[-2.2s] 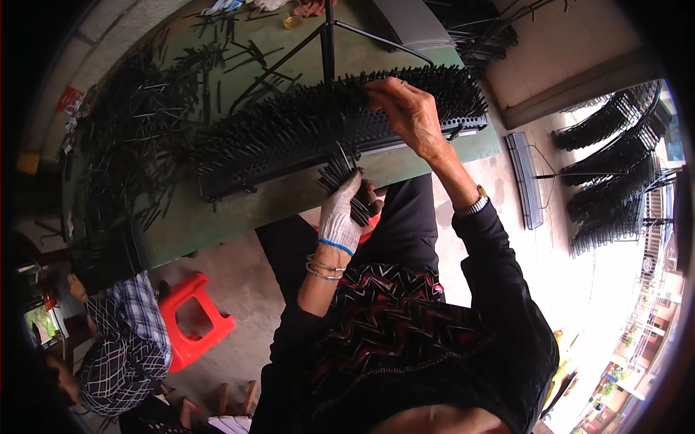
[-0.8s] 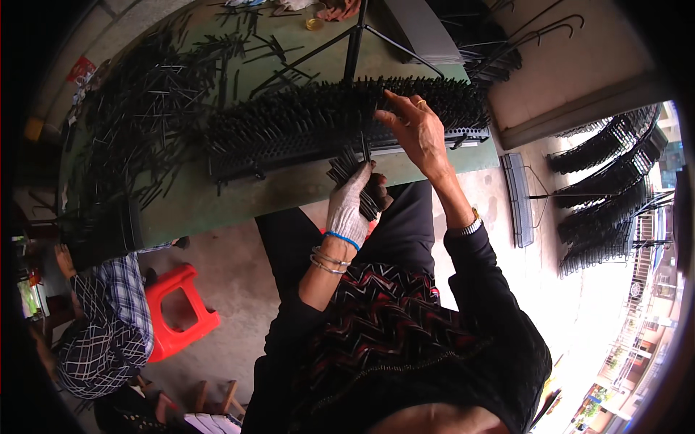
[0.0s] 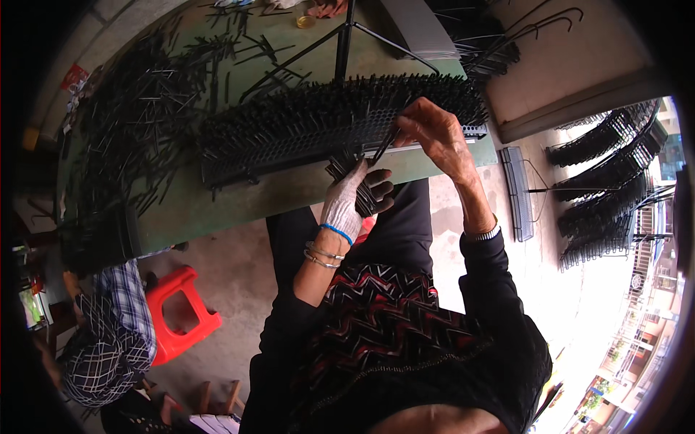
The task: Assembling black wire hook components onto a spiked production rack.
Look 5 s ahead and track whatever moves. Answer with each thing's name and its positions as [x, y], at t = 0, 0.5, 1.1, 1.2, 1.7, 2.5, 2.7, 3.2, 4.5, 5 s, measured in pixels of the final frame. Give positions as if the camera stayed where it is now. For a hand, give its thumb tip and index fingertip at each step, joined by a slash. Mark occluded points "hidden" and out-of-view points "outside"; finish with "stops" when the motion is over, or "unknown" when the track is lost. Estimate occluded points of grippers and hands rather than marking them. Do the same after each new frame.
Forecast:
bundle of black wire pieces: [355, 182] [361, 176] stops
black wire piece: [386, 142] [394, 108] hidden hidden hidden hidden hidden hidden hidden hidden
left hand: [364, 161]/[375, 164] [365, 160]/[373, 161] [371, 160]/[376, 166] [373, 160]/[379, 166] [383, 162]/[388, 166] [387, 165]/[391, 168] [382, 163]/[387, 167] [374, 158]/[378, 159] stops
right hand: [402, 122]/[399, 121] [404, 91]/[402, 87] [387, 104]/[384, 89] [386, 112]/[386, 96] [387, 144]/[384, 141] [394, 133]/[396, 141] [393, 133]/[396, 140] [425, 106]/[423, 104] [408, 92]/[408, 87] [400, 96]/[397, 88]

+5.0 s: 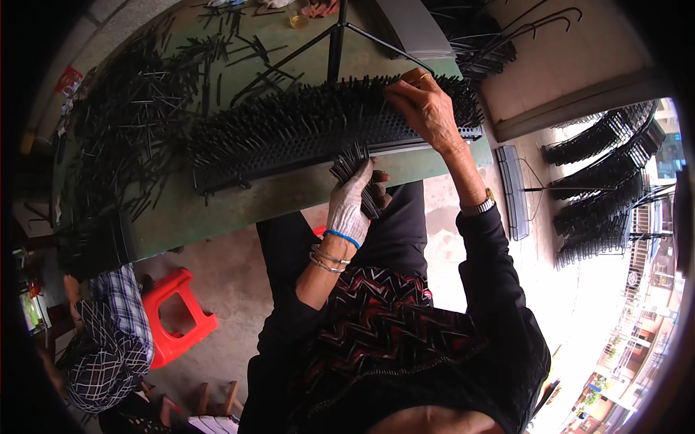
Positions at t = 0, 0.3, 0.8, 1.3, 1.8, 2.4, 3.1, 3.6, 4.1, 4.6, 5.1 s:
left hand: [367, 162]/[373, 163] [370, 162]/[377, 163] [380, 167]/[385, 169] [371, 158]/[378, 159] [371, 161]/[377, 161] [378, 164]/[385, 166] [386, 164]/[392, 167] [380, 159]/[386, 160] [378, 164]/[382, 166] [381, 165]/[388, 168] [384, 167]/[393, 168]
right hand: [393, 98]/[390, 89] [394, 103]/[389, 89] [384, 148]/[381, 146] [426, 97]/[425, 90] [416, 98]/[413, 88] [384, 148]/[380, 140] [400, 149]/[397, 147] [441, 104]/[443, 101] [434, 104]/[437, 100] [419, 101]/[420, 96] [400, 140]/[398, 131]

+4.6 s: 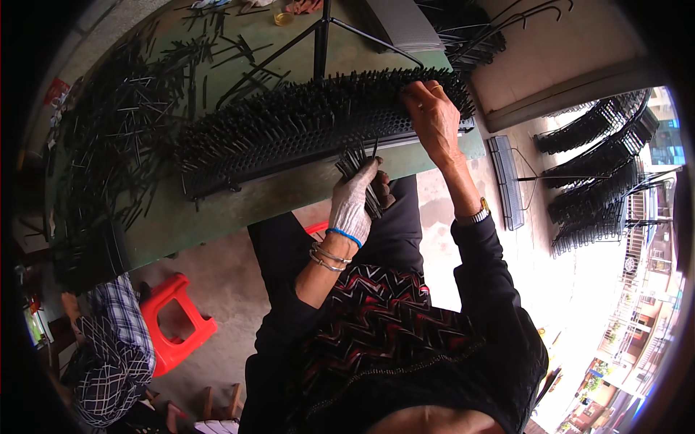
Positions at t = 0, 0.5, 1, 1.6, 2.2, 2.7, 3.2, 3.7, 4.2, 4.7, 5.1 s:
bundle of black wire pieces: [358, 175] [360, 175] [367, 178] [368, 178] [367, 179] [367, 182] [367, 180] [357, 192] [355, 191] [354, 193] [362, 188]
left hand: [372, 161]/[379, 163] [375, 163]/[384, 164] [387, 172]/[394, 178] [388, 172]/[395, 177] [389, 176]/[394, 180] [387, 179]/[391, 183] [385, 182]/[388, 188] [368, 177]/[379, 175] [362, 179]/[372, 177] [361, 175]/[375, 177] [377, 177]/[387, 183]
right hand: [409, 95]/[410, 90] [391, 135]/[389, 126] [396, 151]/[393, 153] [400, 154]/[395, 154] [399, 154]/[395, 154] [402, 159]/[397, 160] [403, 162]/[400, 165] [447, 103]/[446, 98] [434, 100]/[432, 96] [415, 104]/[415, 95] [386, 157]/[388, 144]

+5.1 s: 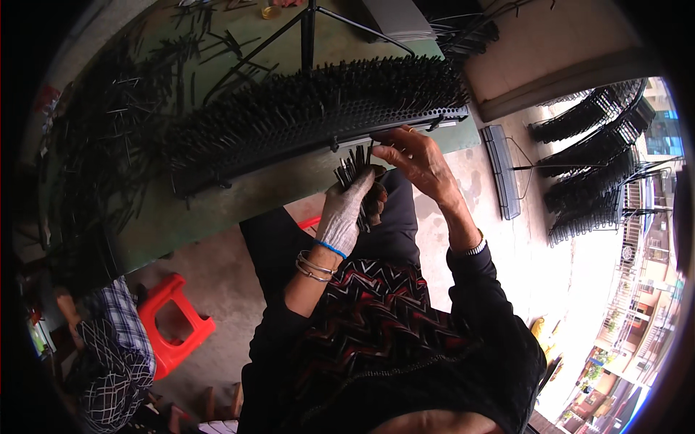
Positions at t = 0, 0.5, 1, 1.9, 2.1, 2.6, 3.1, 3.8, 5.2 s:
black wire piece: hidden hidden [375, 162] [380, 165] [382, 163] [442, 114] hidden hidden hidden
right hand: [379, 147]/[380, 134] [394, 152]/[391, 152] [450, 100]/[452, 97] [424, 104]/[430, 107] [413, 124]/[422, 127] [453, 99]/[452, 98] [410, 121]/[411, 111] [441, 100]/[444, 95] [379, 154]/[375, 152]

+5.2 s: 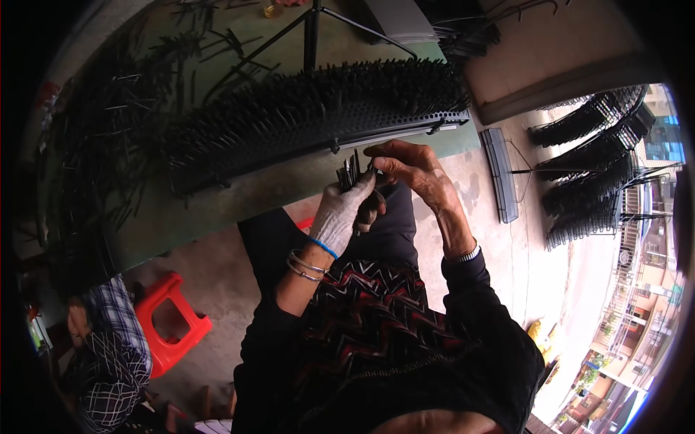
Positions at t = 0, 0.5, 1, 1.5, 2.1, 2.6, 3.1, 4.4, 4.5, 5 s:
bundle of black wire pieces: [352, 181] [352, 184] [343, 191] [340, 190] [337, 190] [341, 187] [347, 184] [359, 189] [358, 189] [345, 171]
left hand: [372, 173]/[384, 185] [368, 170]/[382, 181] [353, 173]/[363, 171] [347, 176]/[359, 177] [347, 176]/[357, 186] [351, 178]/[366, 182] [357, 174]/[373, 180] [379, 186]/[386, 187] [379, 186]/[386, 186] [357, 154]/[371, 161]
right hand: [378, 157]/[374, 155] [388, 157]/[385, 156] [423, 93]/[422, 89] [418, 90]/[418, 85] [401, 92]/[400, 86] [401, 93]/[400, 85] [395, 88]/[394, 80] [377, 169]/[375, 168] [377, 169]/[375, 169] [425, 96]/[423, 89]

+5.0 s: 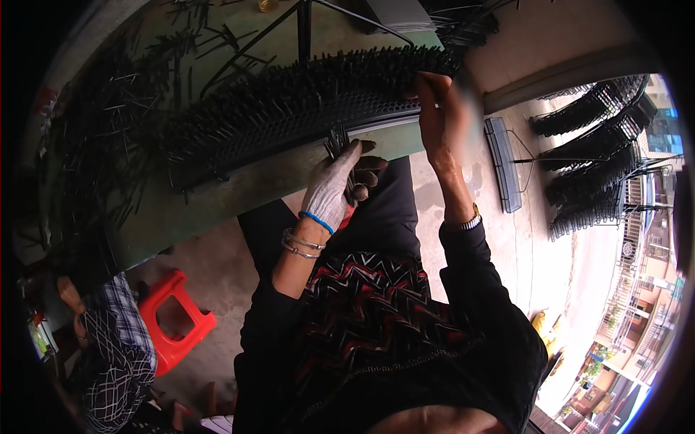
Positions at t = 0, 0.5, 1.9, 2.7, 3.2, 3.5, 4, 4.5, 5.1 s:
bundle of black wire pieces: [343, 161] [347, 164] [340, 172] [339, 173] [349, 170] [353, 168] stops
black wire piece: hidden hidden [348, 144] [355, 141] [387, 130] [421, 101] [409, 104] [415, 98] hidden
left hand: [355, 143]/[370, 150] [350, 138]/[364, 140] [348, 156]/[356, 159] [354, 158]/[363, 160] [365, 161]/[374, 167] [369, 159]/[382, 163] [370, 161]/[382, 170] stops
right hand: [422, 83]/[419, 75] [413, 78]/[411, 71] [389, 80]/[385, 74] [391, 83]/[393, 69] [412, 109]/[411, 107] [431, 84]/[430, 79] [415, 97]/[413, 90] [420, 89]/[418, 81] [390, 132]/[391, 125]

